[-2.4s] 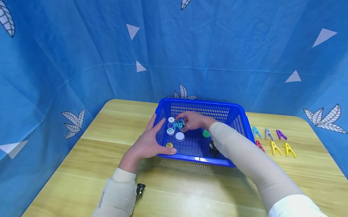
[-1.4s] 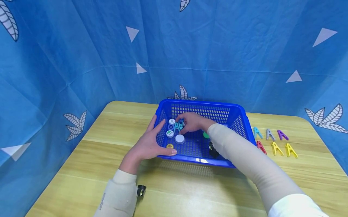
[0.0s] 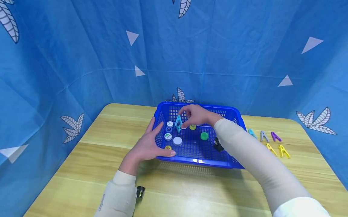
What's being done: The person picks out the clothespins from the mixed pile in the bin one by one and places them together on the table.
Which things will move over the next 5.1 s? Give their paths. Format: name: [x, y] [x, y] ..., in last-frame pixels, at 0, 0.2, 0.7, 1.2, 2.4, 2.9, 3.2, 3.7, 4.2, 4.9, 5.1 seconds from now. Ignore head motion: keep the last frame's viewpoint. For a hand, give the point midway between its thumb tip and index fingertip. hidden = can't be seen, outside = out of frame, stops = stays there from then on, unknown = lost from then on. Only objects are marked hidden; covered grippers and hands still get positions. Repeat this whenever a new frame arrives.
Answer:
turquoise clothespin: [178, 121] [180, 118] [190, 112] [202, 109] [232, 117] [241, 124] [247, 127] [254, 135] [257, 143] [259, 158] [260, 161]
right hand: [181, 121] [183, 118] [193, 114] [204, 111] [234, 119] [243, 125] [248, 129] [256, 136] [259, 144] [259, 159] [260, 162]

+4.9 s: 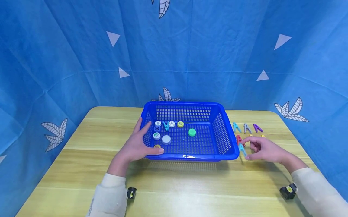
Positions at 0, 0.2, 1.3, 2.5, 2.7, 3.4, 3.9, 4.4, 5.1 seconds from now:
turquoise clothespin: [242, 149] [242, 152] [241, 157] [238, 159] stops
right hand: [243, 150] [243, 153] [243, 157] [237, 131] [232, 127] [212, 120] [203, 117] [193, 116] [181, 118]

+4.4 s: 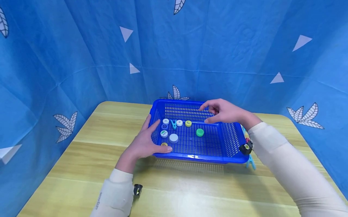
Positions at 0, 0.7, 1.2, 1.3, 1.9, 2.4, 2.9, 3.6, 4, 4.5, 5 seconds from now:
turquoise clothespin: [174, 124] [174, 124] [174, 124] [174, 124] [174, 124] [174, 124] [174, 124] [174, 125] [174, 124] [176, 113] [181, 102]
right hand: [203, 116] [190, 117] [184, 117] [184, 116] [179, 119] [176, 122] [176, 125] [175, 126] [175, 127] [177, 115] [182, 105]

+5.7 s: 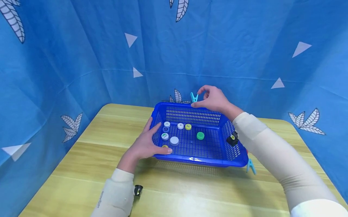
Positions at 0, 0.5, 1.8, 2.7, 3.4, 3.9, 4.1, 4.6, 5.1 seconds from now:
turquoise clothespin: [194, 98] [208, 98] [247, 116] [262, 143] [269, 160] [270, 162] [270, 163] [270, 161] [274, 162]
right hand: [196, 100] [210, 100] [248, 119] [262, 146] [269, 163] [269, 164] [269, 164] [269, 162] [273, 161]

